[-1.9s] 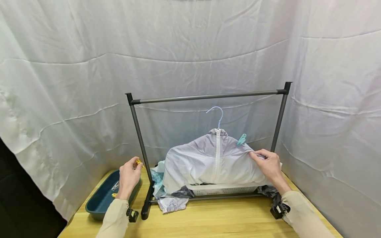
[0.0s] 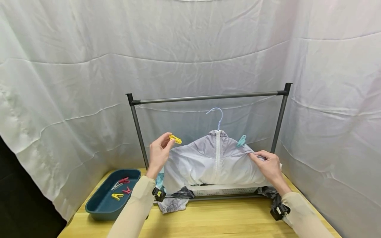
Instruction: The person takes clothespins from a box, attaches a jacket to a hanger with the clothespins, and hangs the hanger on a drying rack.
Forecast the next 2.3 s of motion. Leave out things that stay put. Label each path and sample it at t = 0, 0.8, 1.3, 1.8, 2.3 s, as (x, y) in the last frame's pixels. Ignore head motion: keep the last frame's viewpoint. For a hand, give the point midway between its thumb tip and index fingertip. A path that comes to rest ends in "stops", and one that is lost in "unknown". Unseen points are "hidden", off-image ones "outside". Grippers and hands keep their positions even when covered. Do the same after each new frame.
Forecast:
yellow clothespin: (176, 139) (192, 139) (195, 140) (194, 139) (192, 137)
left hand: (175, 137) (191, 137) (195, 138) (193, 136) (189, 138)

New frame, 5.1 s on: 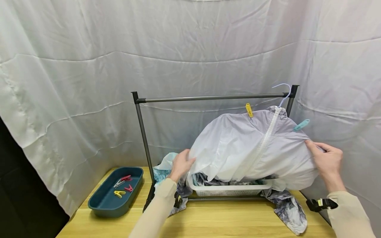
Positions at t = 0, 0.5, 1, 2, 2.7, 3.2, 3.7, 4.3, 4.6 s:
yellow clothespin: (249, 110) (249, 111) (247, 116) (244, 116) stops
left hand: (194, 155) (215, 161) (217, 165) (224, 175) (224, 152) (246, 151) (241, 147) (240, 150) (232, 161)
right hand: (308, 143) (307, 142) (304, 143) (298, 148) (277, 152) (248, 153) (240, 157) (242, 157) (249, 159)

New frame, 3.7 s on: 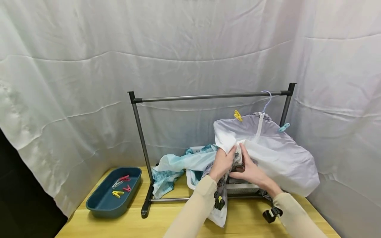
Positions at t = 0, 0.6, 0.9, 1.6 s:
left hand: (237, 147) (236, 149) (228, 161) (203, 168)
right hand: (236, 156) (238, 156) (245, 158) (254, 146)

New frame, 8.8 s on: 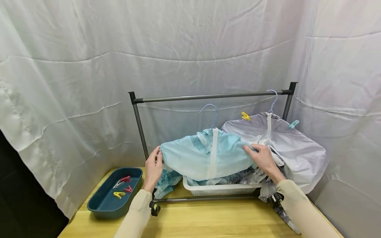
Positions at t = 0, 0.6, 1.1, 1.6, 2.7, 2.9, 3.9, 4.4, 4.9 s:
left hand: (162, 149) (165, 156) (164, 156) (160, 160) (143, 174) (137, 181) (119, 196) unknown

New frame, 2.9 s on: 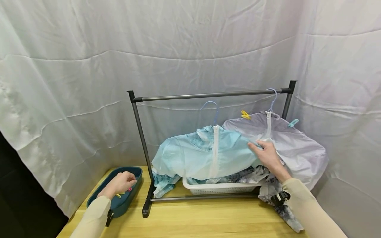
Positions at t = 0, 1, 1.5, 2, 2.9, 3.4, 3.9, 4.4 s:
yellow clothespin: (118, 196) (118, 196) hidden hidden hidden hidden (129, 171) (139, 161)
left hand: (138, 182) (121, 197) unknown
right hand: (255, 149) (249, 148) stops

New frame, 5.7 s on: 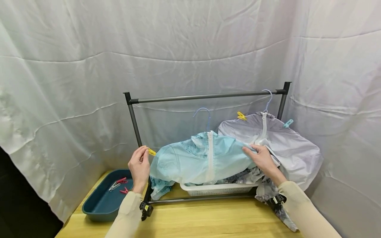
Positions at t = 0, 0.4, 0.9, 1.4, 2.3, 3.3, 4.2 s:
yellow clothespin: (151, 152) (156, 148) (165, 145) (172, 140) (183, 142) stops
left hand: (149, 149) (154, 146) (164, 143) (171, 139) (183, 138) (181, 138) (176, 136)

